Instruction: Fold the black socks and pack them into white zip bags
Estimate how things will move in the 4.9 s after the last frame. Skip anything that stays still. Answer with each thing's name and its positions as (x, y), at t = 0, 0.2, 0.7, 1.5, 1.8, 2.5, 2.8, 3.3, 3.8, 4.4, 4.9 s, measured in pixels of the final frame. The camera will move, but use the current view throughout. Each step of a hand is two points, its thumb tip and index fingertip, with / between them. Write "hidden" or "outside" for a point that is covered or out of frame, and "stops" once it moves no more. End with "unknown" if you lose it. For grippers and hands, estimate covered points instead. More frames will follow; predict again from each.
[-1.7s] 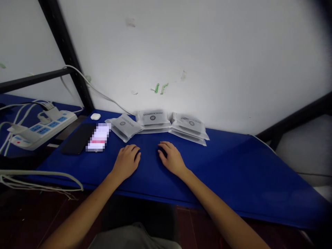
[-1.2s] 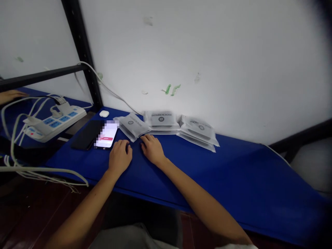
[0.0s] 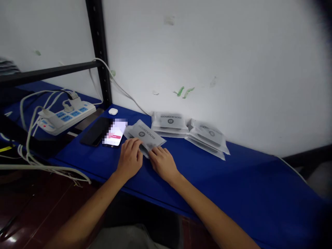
frosted white zip bag: (145, 137) (150, 147) (171, 157) stops
left hand: (138, 149)/(144, 143) (149, 157)/(155, 151) (169, 161)/(172, 153) (140, 153)/(147, 147) (139, 153)/(146, 147) (142, 150)/(146, 144) (163, 164)/(169, 159) (190, 180)/(191, 179) (190, 178)/(188, 178) (169, 167)/(169, 167) (162, 163)/(163, 164)
right hand: (151, 155)/(150, 157) (167, 166)/(165, 167) (200, 177)/(190, 170) (194, 173)/(189, 167) (199, 175)/(192, 168) (195, 183)/(192, 175) (195, 181)/(191, 176) (196, 179)/(191, 178) (197, 179)/(190, 178) (200, 179)/(191, 175) (201, 178)/(192, 174)

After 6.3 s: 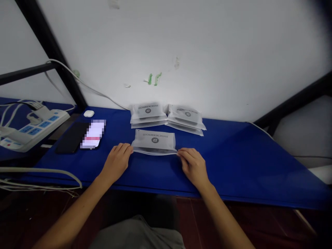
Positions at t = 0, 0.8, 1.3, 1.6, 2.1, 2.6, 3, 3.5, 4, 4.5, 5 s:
frosted white zip bag: (155, 142) (155, 144) (154, 150) (152, 150) (156, 145) (161, 136) (166, 117) (156, 142) (121, 130) (118, 139) (115, 138)
left hand: (131, 151)/(133, 152) (136, 132)/(137, 130) (134, 134)/(135, 134) (135, 131)/(136, 131) (134, 125)/(135, 124) (134, 115)/(134, 114) (131, 96)/(134, 94) (130, 120)/(131, 120) (90, 129)/(89, 129) (107, 147)/(101, 139) (128, 147)/(128, 145)
right hand: (180, 155)/(176, 155) (171, 134)/(170, 135) (171, 137)/(171, 136) (172, 137)/(172, 136) (183, 133)/(184, 134) (194, 125)/(196, 125) (212, 110)/(215, 110) (184, 122)/(183, 121) (168, 138)/(165, 138) (167, 140)/(164, 139) (167, 140)/(164, 140)

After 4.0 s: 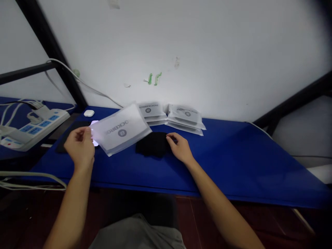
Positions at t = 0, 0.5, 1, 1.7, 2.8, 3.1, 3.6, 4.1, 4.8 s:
frosted white zip bag: (121, 129) (118, 139) (115, 137) (104, 138) stops
left hand: (90, 128)/(89, 129) (107, 146)/(101, 138) (128, 146)/(128, 144) (118, 143)/(119, 144) (148, 148)/(149, 140) (150, 151)/(149, 140) (149, 151)/(149, 140) (144, 147)/(146, 140) (147, 146)/(147, 140)
right hand: (168, 137)/(165, 137) (166, 139)/(164, 138) (167, 140)/(164, 139) (167, 140)/(164, 140) (158, 152)/(156, 140) (157, 155)/(156, 140) (160, 150)/(157, 144) (163, 148)/(159, 144) (165, 146)/(161, 145)

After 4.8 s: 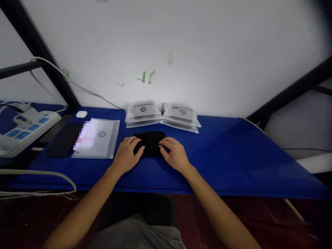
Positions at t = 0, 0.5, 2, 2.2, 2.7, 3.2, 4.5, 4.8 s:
black fabric sock: (150, 143) (150, 145) (154, 149) (157, 149) (161, 141) (152, 151) (154, 155) (154, 155)
left hand: (142, 146)/(142, 140) (145, 147)/(143, 137) (131, 140)/(133, 138) (123, 133)/(126, 129) (111, 118)/(113, 113) (117, 114)/(109, 101) (147, 156)/(143, 141) (146, 155)/(144, 142)
right hand: (161, 145)/(156, 144) (159, 141)/(155, 140) (179, 135)/(171, 133) (190, 129)/(183, 126) (223, 115)/(215, 113) (191, 116)/(193, 114) (169, 152)/(167, 141) (169, 152)/(167, 141)

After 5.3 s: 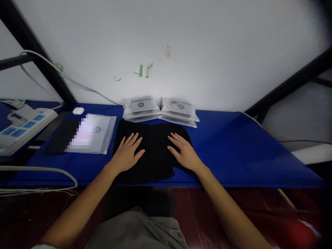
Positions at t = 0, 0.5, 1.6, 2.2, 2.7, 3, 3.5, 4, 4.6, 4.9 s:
left hand: (143, 150)/(142, 138) (133, 187)/(134, 167) (115, 175)/(128, 165) (115, 172)/(124, 168) (118, 157)/(121, 153) (122, 145)/(122, 138) (134, 165)/(137, 154) (130, 158)/(135, 155) (132, 174)/(133, 165) (133, 184)/(132, 166)
right hand: (169, 146)/(166, 136) (161, 189)/(158, 169) (167, 176)/(161, 166) (173, 170)/(165, 168) (172, 160)/(169, 158) (168, 149)/(166, 142) (167, 167)/(162, 155) (160, 166)/(159, 155) (160, 184)/(159, 165) (162, 186)/(159, 167)

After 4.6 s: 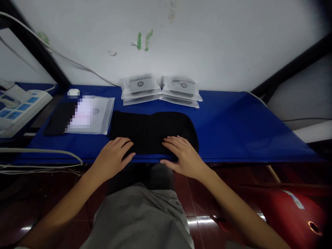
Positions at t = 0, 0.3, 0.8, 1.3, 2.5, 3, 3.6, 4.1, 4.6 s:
black fabric sock: (153, 133) (153, 135) (152, 143) (151, 141) (152, 127) (151, 128) (144, 128) stops
left hand: (134, 152)/(135, 145) (135, 161)/(133, 145) (121, 162)/(130, 160) (119, 155)/(126, 152) (128, 132)/(128, 124) (129, 136)/(128, 125) (128, 146)/(126, 135) (132, 158)/(127, 139) (130, 156)/(128, 140)
right hand: (161, 160)/(160, 144) (163, 163)/(160, 146) (176, 161)/(162, 155) (179, 155)/(167, 153) (183, 111)/(181, 107) (166, 125)/(170, 115) (161, 117)/(160, 107) (167, 114)/(168, 110) (168, 116)/(168, 111)

